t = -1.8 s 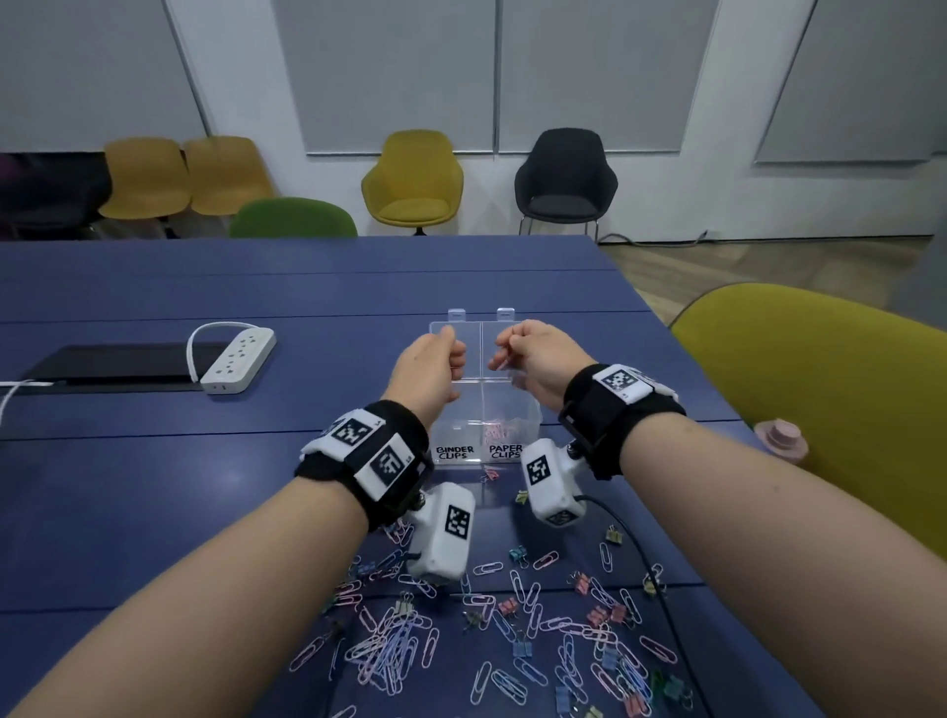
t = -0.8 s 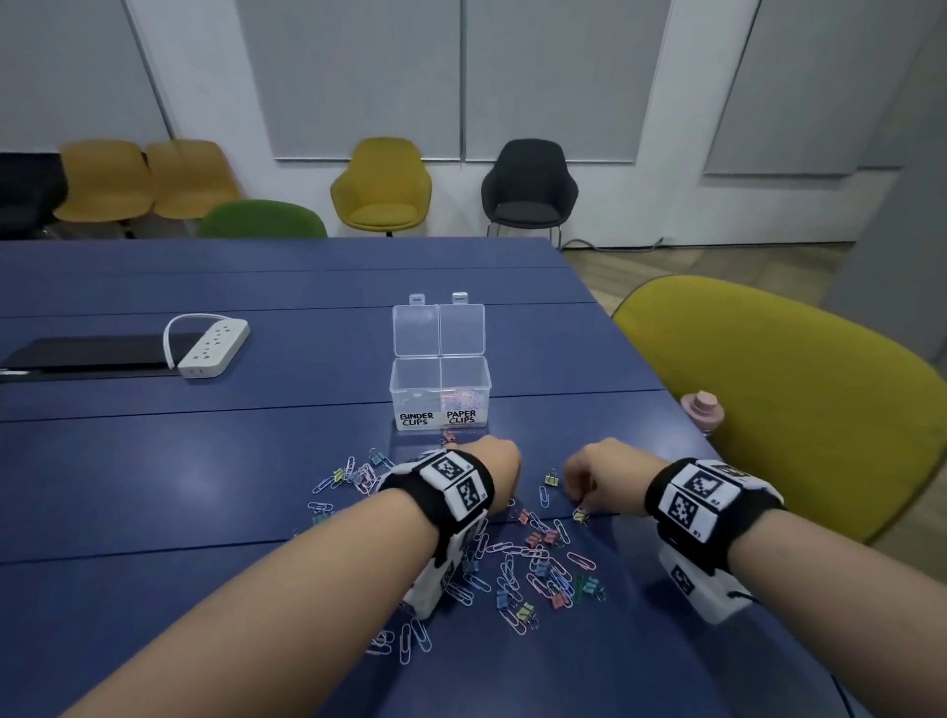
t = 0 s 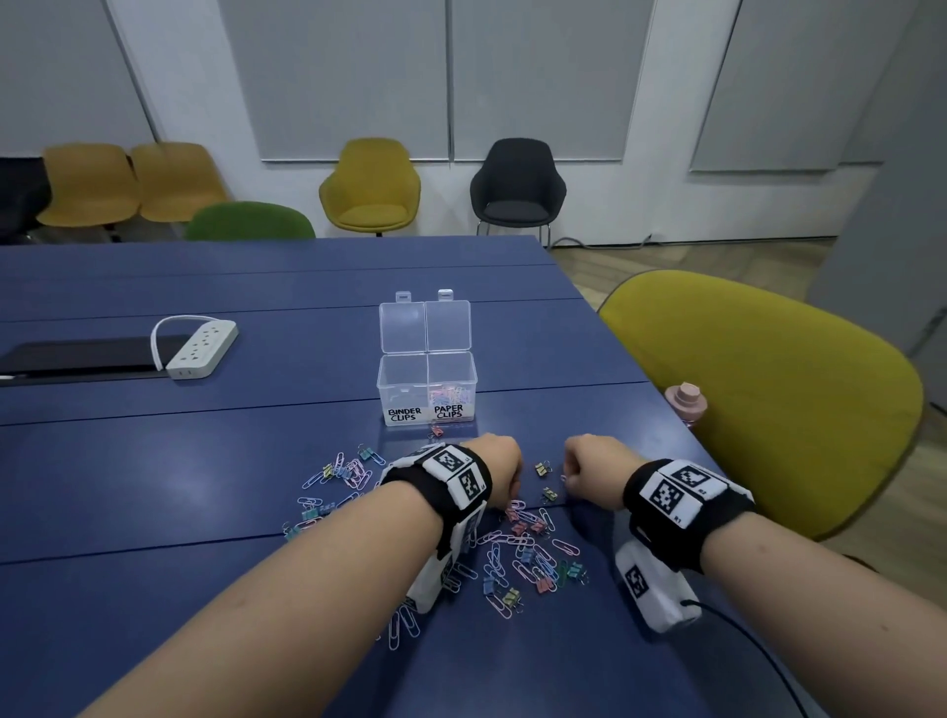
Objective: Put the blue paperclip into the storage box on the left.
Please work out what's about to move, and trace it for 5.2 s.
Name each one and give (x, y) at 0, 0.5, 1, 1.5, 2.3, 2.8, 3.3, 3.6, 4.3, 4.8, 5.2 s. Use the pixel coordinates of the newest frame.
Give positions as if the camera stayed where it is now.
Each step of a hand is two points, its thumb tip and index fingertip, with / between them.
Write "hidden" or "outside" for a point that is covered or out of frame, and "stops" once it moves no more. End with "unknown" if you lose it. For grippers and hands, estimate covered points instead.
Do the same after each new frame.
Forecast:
bunch of pink paperclips: hidden hidden hidden hidden (446, 470) (451, 475) (457, 480) (460, 483) hidden hidden hidden
left hand: (502, 495)/(506, 495) (509, 490)/(515, 485) (525, 509)/(535, 505) (531, 516)/(528, 513) (449, 458)/(462, 453) (512, 551)/(514, 534) (491, 507)/(487, 525) (471, 470)/(462, 476) (482, 553)/(497, 522) (487, 548)/(482, 539) (493, 523)/(477, 536)
right hand: (572, 474)/(568, 475) (552, 504)/(550, 506) (574, 512)/(559, 512) (570, 539)/(576, 529) (585, 490)/(573, 480) (545, 561)/(551, 545) (549, 530)/(554, 533) (562, 506)/(560, 499) (566, 572)/(549, 535) (540, 562)/(547, 558) (541, 559)/(555, 561)

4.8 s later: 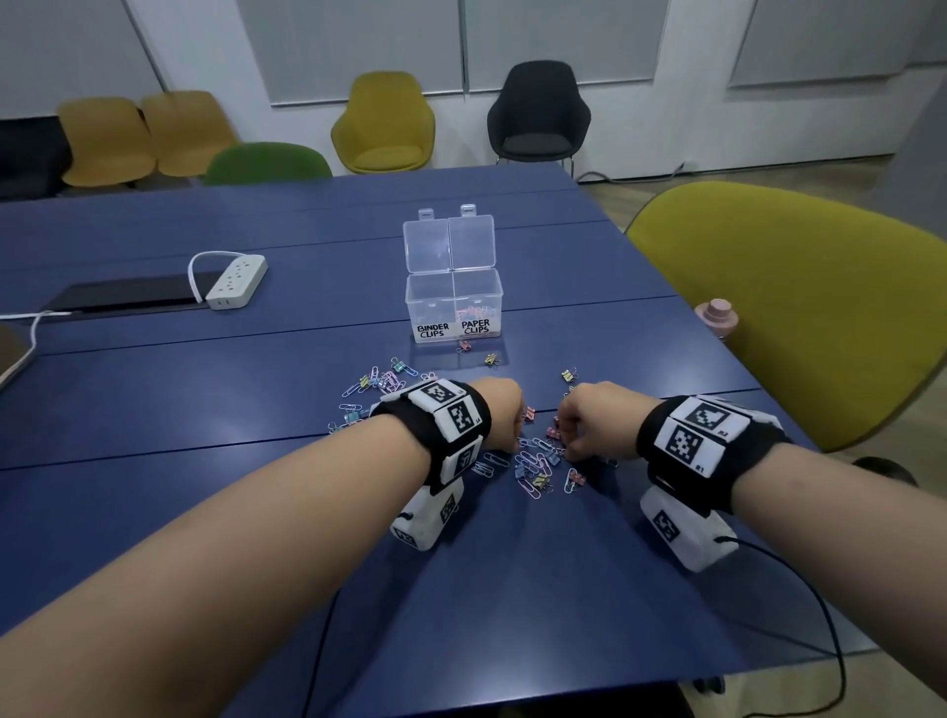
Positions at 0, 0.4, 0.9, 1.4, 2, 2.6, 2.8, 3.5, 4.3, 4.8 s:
bunch of pink paperclips: hidden hidden (437, 419) (411, 417) (417, 418) (423, 418) (425, 419) hidden hidden hidden
left hand: (518, 442)/(512, 436) (523, 416)/(508, 425) (453, 391)/(454, 390) (423, 382)/(428, 403) (491, 449)/(443, 466) (459, 454)/(440, 462) (430, 423)/(421, 421) (540, 480)/(538, 468) (528, 487)/(527, 467) (526, 483)/(517, 472)
right hand: (568, 452)/(575, 447) (569, 449)/(583, 448) (567, 395)/(582, 391) (550, 420)/(554, 422) (543, 448)/(541, 432) (519, 436)/(525, 435) (539, 411)/(550, 400) (556, 452)/(556, 449) (567, 472)/(558, 442) (563, 445)/(558, 448)

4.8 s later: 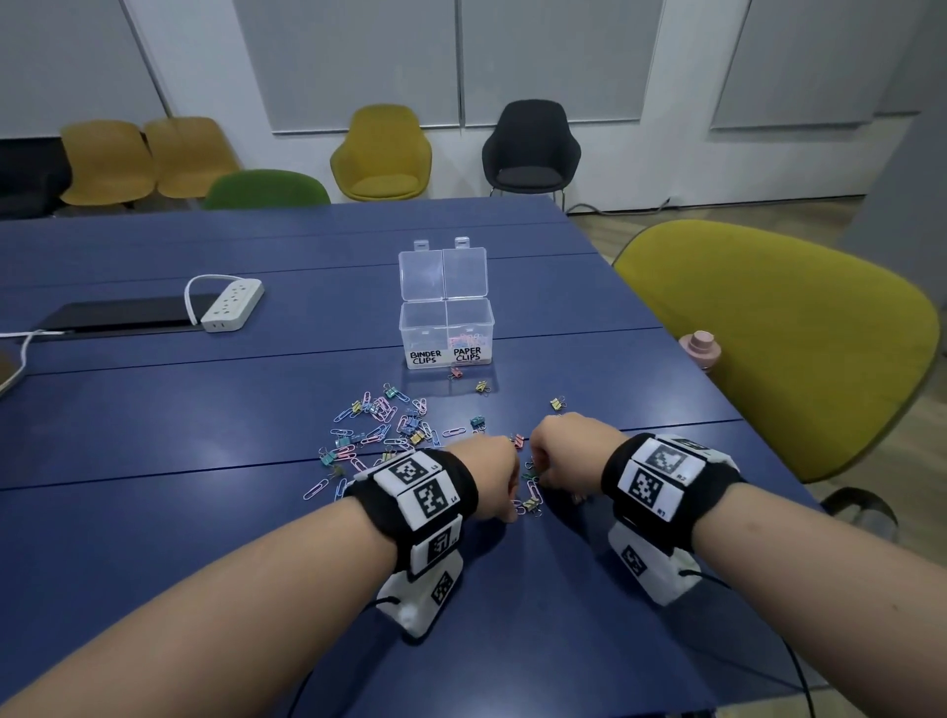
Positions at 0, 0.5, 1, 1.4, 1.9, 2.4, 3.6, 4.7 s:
bunch of pink paperclips: hidden hidden (396, 441) (383, 473) hidden hidden hidden hidden
left hand: (513, 510)/(504, 499) (501, 461)/(492, 460) (409, 418)/(411, 419) (409, 444)/(408, 448) (434, 470)/(422, 500) (428, 537)/(440, 508) (438, 502)/(417, 508) (347, 456)/(333, 476)
right hand: (550, 473)/(545, 475) (539, 442)/(546, 450) (541, 422)/(553, 416) (541, 410)/(550, 415) (563, 489)/(531, 497) (558, 555)/(526, 526) (520, 508)/(531, 513) (391, 525)/(400, 506)

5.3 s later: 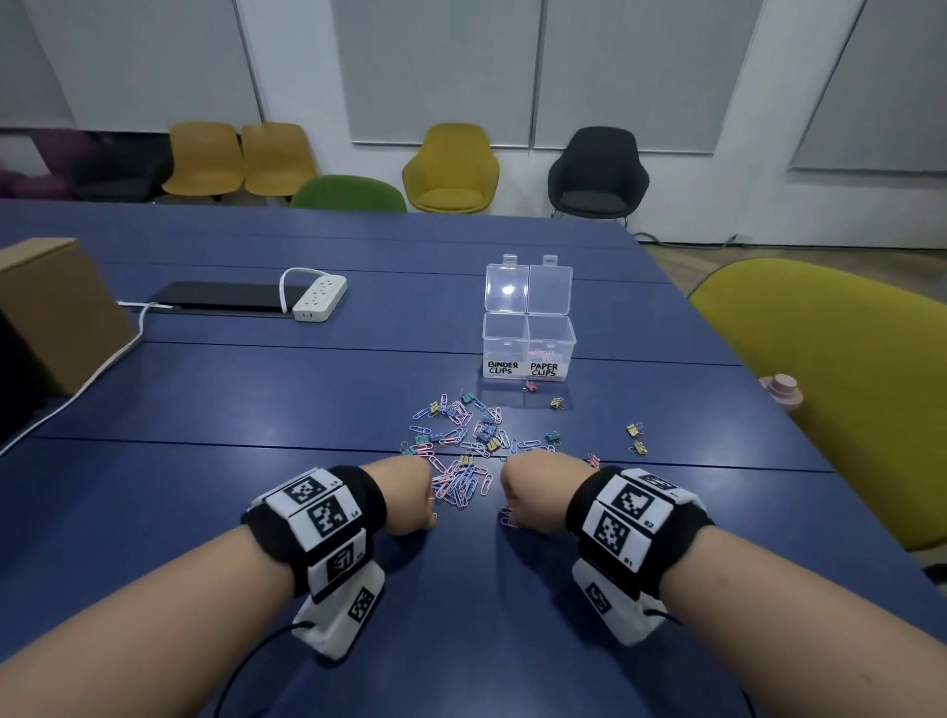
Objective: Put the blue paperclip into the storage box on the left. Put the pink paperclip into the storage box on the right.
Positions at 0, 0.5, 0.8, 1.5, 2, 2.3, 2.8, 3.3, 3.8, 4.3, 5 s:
bunch of pink paperclips: hidden (439, 431) (459, 438) hidden hidden hidden hidden hidden hidden hidden hidden
bunch of pink paperclips: hidden (569, 443) (569, 448) (559, 366) (552, 313) (552, 313) hidden hidden hidden hidden hidden
left hand: (430, 512)/(414, 515) (459, 413)/(457, 415) (481, 416)/(488, 418) (545, 250)/(556, 282) (504, 270)/(518, 294) (467, 392)/(454, 395) (455, 498)/(446, 475) (441, 468)/(445, 463) (401, 404)/(406, 406) (404, 440)/(407, 445) (410, 487)/(397, 487)
right hand: (521, 502)/(519, 500) (544, 426)/(561, 424) (549, 433)/(548, 419) (593, 314)/(590, 323) (551, 272)/(541, 282) (559, 286)/(556, 302) (473, 476)/(448, 476) (492, 461)/(484, 456) (544, 403)/(549, 404) (512, 437)/(518, 442) (508, 455)/(506, 464)

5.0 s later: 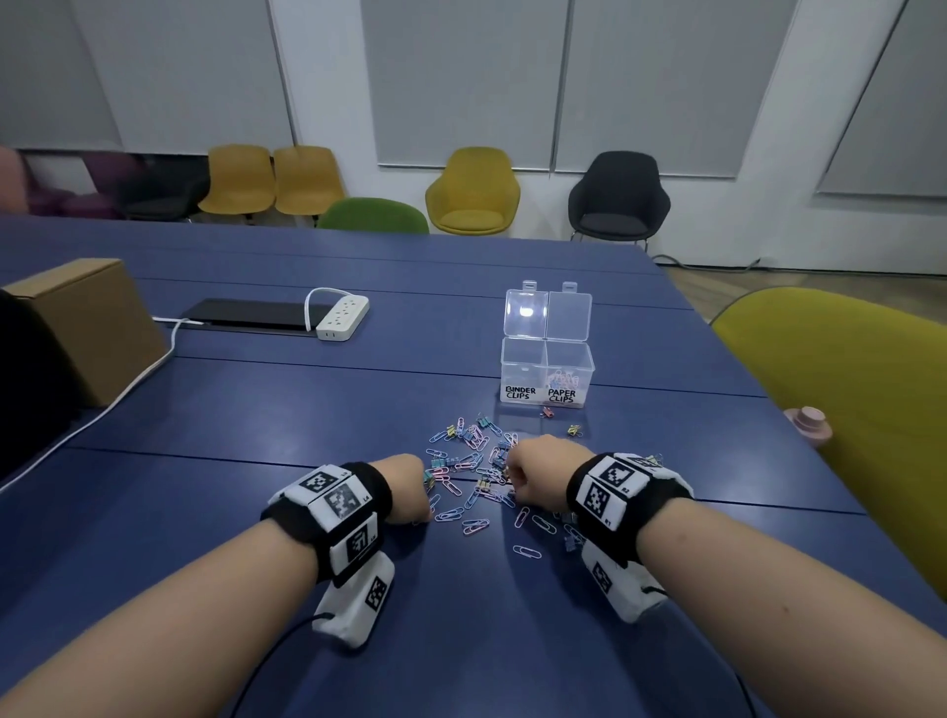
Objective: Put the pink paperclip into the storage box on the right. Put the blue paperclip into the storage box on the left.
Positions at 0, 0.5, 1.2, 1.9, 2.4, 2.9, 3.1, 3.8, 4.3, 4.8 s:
bunch of pink paperclips: hidden (427, 455) hidden hidden hidden hidden hidden (495, 412) (542, 324) (566, 372)
small bunch of paperclips: hidden (571, 434) hidden hidden hidden hidden hidden (630, 419) hidden hidden
left hand: (425, 511)/(412, 511) (436, 438)/(439, 444) (497, 452)/(476, 473) (539, 543)/(524, 511) (532, 537)/(519, 524) (529, 523)/(505, 528) (529, 491)/(511, 511) (524, 404)/(534, 404) (537, 282)/(560, 311) (560, 300)/(572, 317)
right hand: (524, 483)/(522, 492) (559, 426)/(565, 426) (605, 512)/(610, 519) (571, 527)/(570, 517) (582, 517)/(562, 523) (585, 530)/(596, 536) (591, 497)/(599, 502) (623, 415)/(607, 413) (602, 321)/(590, 318) (632, 364)/(613, 358)

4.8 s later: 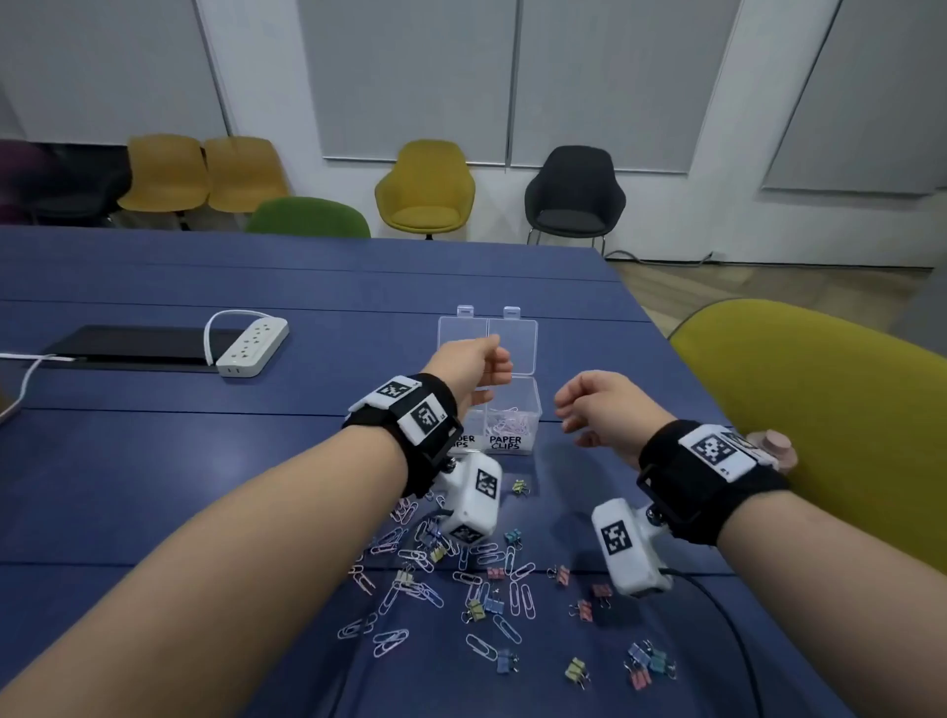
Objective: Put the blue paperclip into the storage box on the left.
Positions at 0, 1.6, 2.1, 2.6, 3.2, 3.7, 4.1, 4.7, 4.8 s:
right hand: (583, 410)/(561, 406) (523, 567)/(519, 546) (547, 559)/(528, 554) (537, 543)/(533, 539) (524, 537)/(511, 544) (557, 560)/(509, 563) (499, 575)/(539, 574) (518, 602)/(536, 591) (516, 611)/(532, 594)

